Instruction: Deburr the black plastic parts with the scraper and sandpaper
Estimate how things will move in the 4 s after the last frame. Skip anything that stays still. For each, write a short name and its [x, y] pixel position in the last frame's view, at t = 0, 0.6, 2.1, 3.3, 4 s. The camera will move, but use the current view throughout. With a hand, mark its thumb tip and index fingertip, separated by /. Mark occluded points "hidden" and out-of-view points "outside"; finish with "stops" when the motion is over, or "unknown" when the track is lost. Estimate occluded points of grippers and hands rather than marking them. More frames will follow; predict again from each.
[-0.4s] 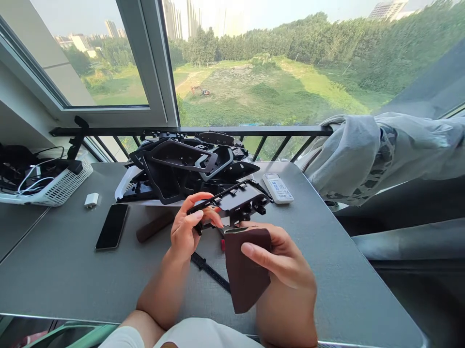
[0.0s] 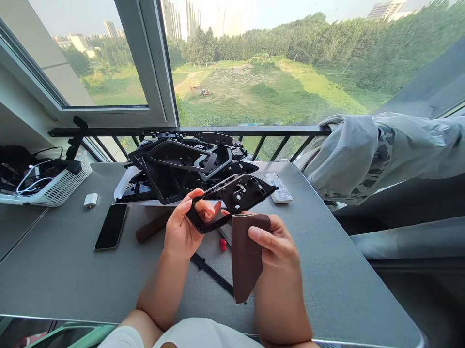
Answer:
black plastic trim part with window opening: [231, 199] [224, 203] [220, 208] [201, 200] [211, 197]
folded brown sandpaper sheet: [248, 256] [252, 239] [258, 278] [240, 266] [241, 256]
left hand: [193, 198]/[203, 193] [210, 213]/[207, 197] [223, 243]/[232, 231] [202, 215]/[193, 214] [211, 215]/[194, 209]
right hand: [249, 227]/[241, 234] [252, 206]/[244, 209] [246, 245]/[256, 265] [229, 230]/[225, 231] [234, 224]/[230, 223]

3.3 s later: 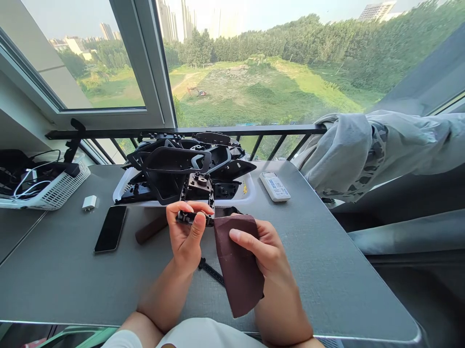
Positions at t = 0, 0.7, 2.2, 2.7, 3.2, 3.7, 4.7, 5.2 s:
black plastic trim part with window opening: [200, 199] [209, 197] [226, 195] [224, 195] [229, 201] [230, 201] [224, 196] [225, 197]
folded brown sandpaper sheet: [239, 264] [240, 254] [244, 249] [238, 251] [251, 248] [270, 247] [240, 245] [242, 253]
left hand: [200, 214]/[191, 213] [209, 214]/[193, 209] [208, 217]/[205, 216] [213, 225]/[210, 222] [212, 217]/[200, 216] [209, 214]/[198, 210] [215, 220]/[203, 212] [215, 221]/[204, 212]
right hand: [228, 228]/[224, 230] [233, 222]/[228, 222] [236, 228]/[238, 239] [234, 230]/[245, 249] [243, 226]/[245, 238] [269, 223]/[262, 221] [233, 225]/[239, 240] [233, 228]/[241, 244]

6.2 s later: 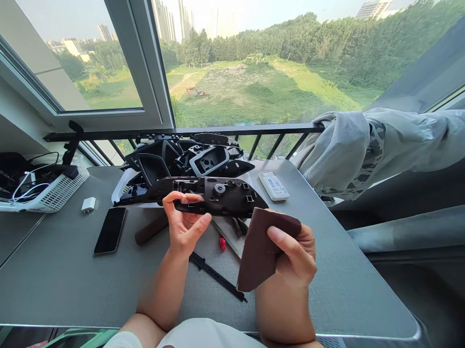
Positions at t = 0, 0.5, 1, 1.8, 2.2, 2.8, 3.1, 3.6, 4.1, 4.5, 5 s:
black plastic trim part with window opening: [218, 197] [202, 195] [197, 194] [186, 196] [191, 193] [185, 195] [186, 194] [199, 193] [193, 187] [188, 189] [165, 190]
folded brown sandpaper sheet: [264, 247] [246, 253] [239, 252] [232, 245] [242, 239] [240, 238] [242, 239] [262, 254] [255, 250] [249, 248] [230, 244]
left hand: [207, 215]/[183, 199] [204, 206]/[182, 185] [215, 214]/[184, 188] [211, 216]/[186, 199] [205, 208]/[179, 186] [208, 212]/[184, 194] [207, 211]/[181, 192] [207, 209]/[180, 180] [219, 215]/[210, 189] [218, 212]/[202, 190] [209, 213]/[205, 195]
right hand: [267, 226]/[262, 227] [249, 228]/[243, 232] [235, 227]/[231, 235] [228, 226]/[239, 244] [239, 221]/[242, 237] [239, 220]/[243, 236] [240, 220]/[242, 234] [256, 217]/[249, 220] [248, 213]/[248, 225] [243, 215]/[236, 215] [226, 226]/[229, 240]

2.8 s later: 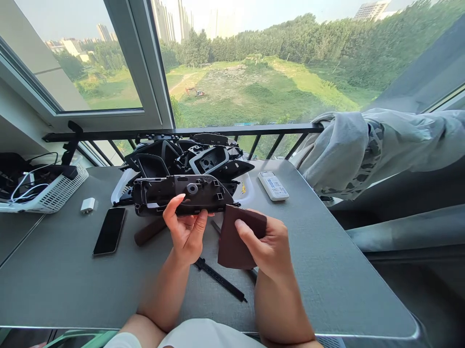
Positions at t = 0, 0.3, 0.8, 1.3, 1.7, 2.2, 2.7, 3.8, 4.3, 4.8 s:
black plastic trim part with window opening: [185, 195] [186, 194] [199, 193] [193, 188] [187, 189] [165, 190] [164, 193] [203, 191] [212, 189] [217, 190]
folded brown sandpaper sheet: [240, 238] [242, 240] [262, 254] [255, 250] [248, 248] [230, 244] [237, 241] [250, 252] [265, 240] [260, 235]
left hand: [208, 213]/[184, 195] [207, 211]/[181, 192] [207, 210]/[180, 181] [219, 216]/[209, 189] [218, 212]/[201, 191] [208, 213]/[205, 195] [213, 215]/[214, 199] [205, 211]/[204, 192] [220, 214]/[210, 191] [225, 227]/[223, 223]
right hand: [239, 221]/[242, 236] [240, 220]/[242, 234] [256, 217]/[248, 220] [247, 213]/[248, 225] [243, 215]/[235, 215] [226, 226]/[229, 241] [231, 223]/[230, 236] [243, 217]/[236, 219] [257, 206]/[263, 222] [256, 204]/[261, 218]

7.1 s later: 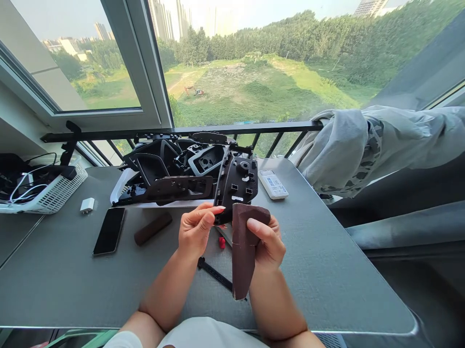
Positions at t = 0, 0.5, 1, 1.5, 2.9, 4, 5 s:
black plastic trim part with window opening: [235, 181] [214, 176] [213, 177] [229, 184] [228, 185] [222, 191] [212, 185]
folded brown sandpaper sheet: [246, 246] [231, 243] [231, 250] [245, 239] [263, 236] [240, 239] [238, 238]
left hand: [218, 218]/[217, 209] [207, 210]/[206, 206] [204, 208]/[204, 206] [207, 206]/[197, 208] [210, 206]/[192, 206] [208, 212]/[207, 199] [210, 215]/[213, 204]
right hand: [245, 218]/[241, 215] [228, 222]/[226, 228] [227, 226]/[224, 233] [246, 216]/[243, 216] [262, 210]/[259, 208] [238, 220]/[236, 222] [232, 221]/[236, 235]

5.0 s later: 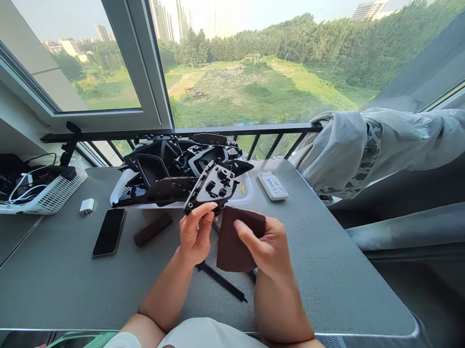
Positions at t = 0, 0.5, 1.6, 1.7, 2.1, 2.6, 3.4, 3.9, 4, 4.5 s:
black plastic trim part with window opening: [213, 187] [220, 186] [228, 197] [227, 197] [221, 196] [214, 193] [214, 199] [203, 198] [203, 198] [189, 200]
folded brown sandpaper sheet: [238, 240] [236, 248] [246, 238] [245, 240] [243, 252] [233, 250] [246, 247] [242, 258] [243, 257] [231, 251]
left hand: [210, 216]/[214, 205] [209, 210]/[200, 203] [219, 213]/[204, 207] [221, 214]/[204, 208] [211, 215]/[201, 211] [210, 217]/[205, 215] [215, 208]/[190, 188] [211, 211]/[192, 192] [208, 212]/[191, 194] [208, 223]/[200, 207]
right hand: [233, 222]/[236, 236] [231, 220]/[227, 231] [248, 217]/[243, 221] [247, 218]/[242, 223] [238, 227]/[232, 235] [227, 229]/[235, 243] [252, 226]/[248, 233] [240, 229]/[231, 230] [241, 227]/[232, 228] [225, 229]/[233, 247]

